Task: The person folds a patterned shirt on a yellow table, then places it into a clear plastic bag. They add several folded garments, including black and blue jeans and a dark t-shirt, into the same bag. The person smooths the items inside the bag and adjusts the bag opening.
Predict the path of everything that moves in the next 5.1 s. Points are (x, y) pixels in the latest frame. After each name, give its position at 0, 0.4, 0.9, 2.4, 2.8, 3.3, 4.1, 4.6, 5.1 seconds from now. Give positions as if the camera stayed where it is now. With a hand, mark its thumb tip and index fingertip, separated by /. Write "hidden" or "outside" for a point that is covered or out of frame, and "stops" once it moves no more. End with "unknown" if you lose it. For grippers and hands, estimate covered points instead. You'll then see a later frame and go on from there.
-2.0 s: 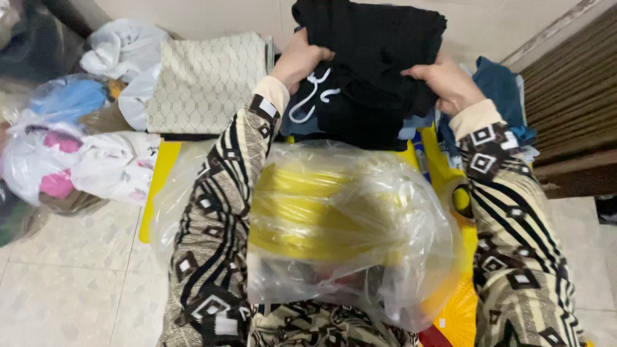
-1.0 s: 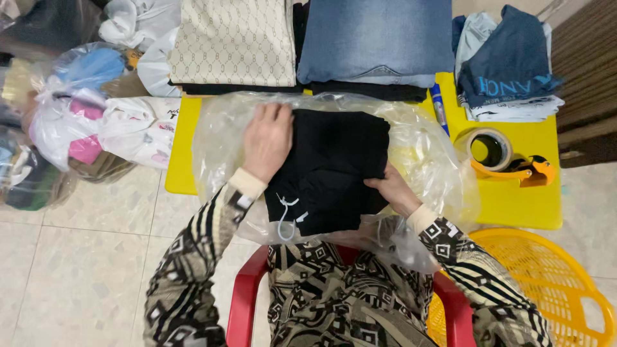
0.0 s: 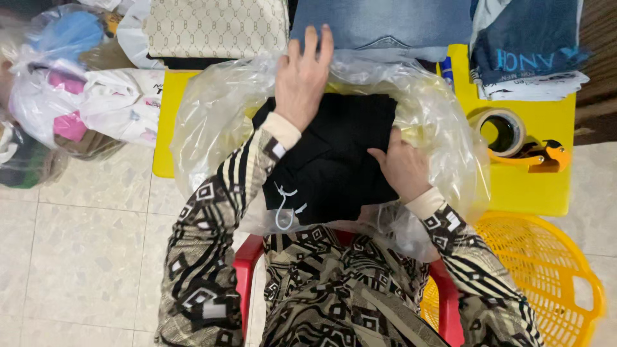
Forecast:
black garment with white drawstring: (328, 156) (325, 150) (324, 149) (374, 107) (374, 107) (374, 107) hidden hidden hidden
folded dark blue jeans: (384, 19) (384, 19) (384, 19) outside outside outside (353, 162) (338, 146) (337, 149)
left hand: (319, 66)/(322, 51) (294, 79)/(289, 65) (298, 126)/(297, 101) (361, 22)/(373, 17) (319, 8)/(345, 9) outside (278, 168)/(274, 138) (287, 145)/(278, 134) (292, 112)/(265, 103)
right hand: (371, 148)/(387, 126) (324, 134)/(323, 106) (332, 121)/(328, 97) outside outside outside (424, 152)/(417, 134) (390, 144)/(393, 126) (381, 116)/(392, 101)

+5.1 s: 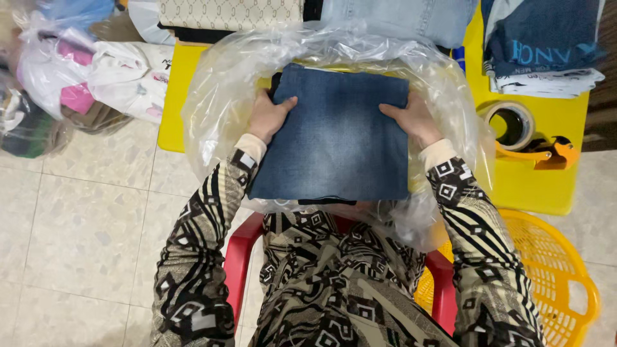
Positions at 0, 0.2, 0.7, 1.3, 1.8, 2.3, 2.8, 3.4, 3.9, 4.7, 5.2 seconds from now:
folded dark blue jeans: (337, 133) (336, 130) (337, 117) (340, 119) (340, 119) (340, 119) (340, 119) (340, 119) (340, 119) hidden hidden
folded light blue jeans: (397, 17) (397, 17) (397, 17) (397, 17) outside outside outside outside outside (325, 119) (323, 127)
clear plastic bag: (337, 127) (337, 127) (337, 127) (337, 127) (337, 127) (337, 127) (337, 127) (337, 127) (337, 127) (337, 127) (329, 117)
left hand: (293, 98)/(266, 88) (295, 94)/(273, 80) (299, 92)/(281, 61) (339, 45)/(336, 24) outside/(310, 3) outside/(309, 7) outside outside/(307, 4) outside (285, 85)/(282, 82) (277, 45)/(273, 26)
right hand: (384, 105)/(396, 90) (384, 105)/(391, 87) (357, 120)/(366, 88) (412, 48)/(422, 30) (449, 13)/(447, 29) (446, 12)/(453, 23) outside outside outside (362, 102)/(389, 56) (352, 93)/(370, 46)

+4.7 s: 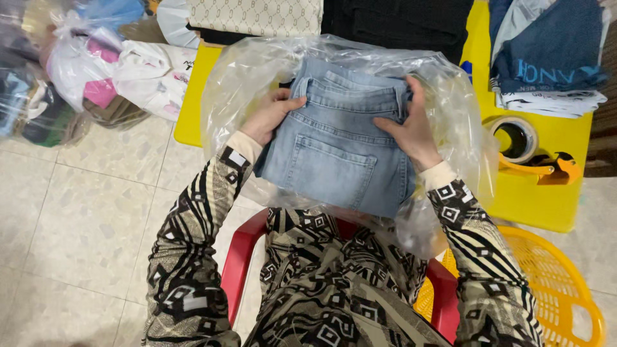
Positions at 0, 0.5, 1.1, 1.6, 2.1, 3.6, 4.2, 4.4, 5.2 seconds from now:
folded light blue jeans: (339, 137) (337, 146) (345, 133) (344, 133) (344, 136) (344, 150) stops
folded black jeans with silver rivet: (395, 21) (395, 21) (395, 21) (395, 21) (395, 21) (395, 21) (395, 21) (395, 21) outside
left hand: (302, 102)/(300, 98) (298, 62)/(296, 44) (325, 93)/(295, 48) (332, 149)/(327, 116) (304, 128)/(282, 119) (398, 76)/(399, 48) (407, 108)/(412, 82) (404, 110)/(410, 85) (447, 96)/(442, 98)
right hand: (379, 123)/(409, 80) (370, 114)/(391, 70) (379, 95)/(403, 60) (379, 89)/(400, 58) (384, 115)/(406, 69) (482, 57)/(481, 45) (467, 28)/(463, 45) (462, 25)/(462, 36) (470, 11)/(468, 14)

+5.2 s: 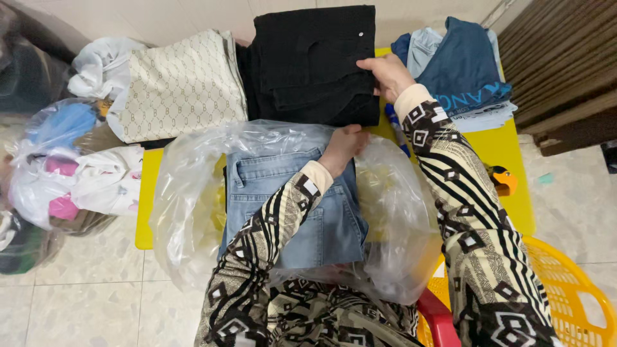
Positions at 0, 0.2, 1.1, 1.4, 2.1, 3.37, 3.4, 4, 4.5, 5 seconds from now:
folded black jeans with silver rivet: (314, 60) (313, 57) (314, 50) (318, 60) (293, 203) (268, 203) (269, 205) (262, 207) (265, 209) (254, 208)
clear plastic bag: (297, 210) (297, 204) (289, 210) (289, 210) (289, 210) (283, 191) (283, 195) (275, 207) stops
left hand: (368, 138)/(365, 140) (366, 133)/(361, 133) (253, 86)/(270, 68) (231, 61)/(257, 81) (230, 208)/(219, 162) (190, 151)/(156, 132) (192, 153)/(158, 135) (245, 182)/(239, 181) (247, 277)/(277, 248) (244, 253)/(243, 224)
right hand: (359, 65)/(360, 67) (360, 73)/(375, 76) (370, 39)/(375, 44) (383, 57)/(373, 62) (386, 173)/(370, 138) (319, 194)/(315, 170) (319, 195)/(314, 170) (318, 198)/(328, 161) (326, 213)/(337, 168) (294, 200)/(291, 172)

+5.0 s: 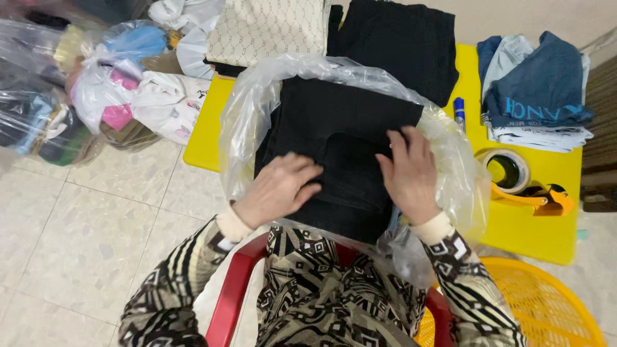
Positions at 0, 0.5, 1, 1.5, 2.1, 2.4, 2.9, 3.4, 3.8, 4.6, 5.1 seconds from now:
folded black jeans with silver rivet: (339, 156) (341, 152) (343, 169) (343, 169) (341, 159) (339, 155) (355, 169) stops
folded soft black garment: (397, 46) (397, 46) (397, 46) (397, 46) (397, 46) (397, 46) (397, 46) (397, 46) (397, 46) (431, 36) (422, 45)
clear plastic bag: (353, 162) (353, 162) (354, 159) (371, 142) (363, 149) (357, 147) (371, 136) (370, 165) (356, 182) (343, 188) (343, 188)
left hand: (313, 195)/(320, 169) (341, 172)/(340, 137) (343, 35)/(346, 30) unknown
right hand: (375, 163)/(383, 137) (400, 131)/(418, 111) (409, 144)/(423, 109) (492, 123)/(508, 93) (416, 229)/(416, 204) (414, 250)/(414, 234) (445, 121)/(468, 68) (458, 95)/(459, 91) (447, 102)/(465, 72) (442, 78)/(440, 71) (457, 97)/(422, 118)

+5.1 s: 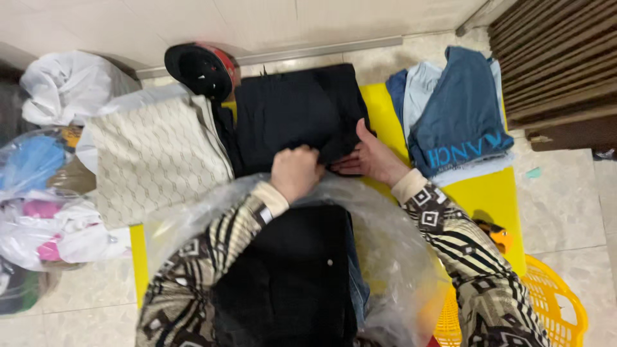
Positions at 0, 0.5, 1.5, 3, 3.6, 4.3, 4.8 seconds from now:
folded soft black garment: (299, 118) (303, 83) (277, 250) (287, 234) (289, 244) stops
folded black trousers: hidden hidden (301, 121) (301, 121) (301, 121) (293, 132) (289, 127)
left hand: (324, 165)/(313, 161) (316, 152)/(323, 147) (247, 263)/(244, 248) (284, 248)/(278, 222) (259, 163)/(255, 148) (272, 148)/(247, 144) (270, 148)/(248, 141)
right hand: (361, 124)/(339, 150) (340, 120)/(337, 110) (319, 256)/(324, 231) (288, 265)/(284, 236) (340, 158)/(346, 144) (327, 146)/(339, 138) (317, 147)/(313, 144)

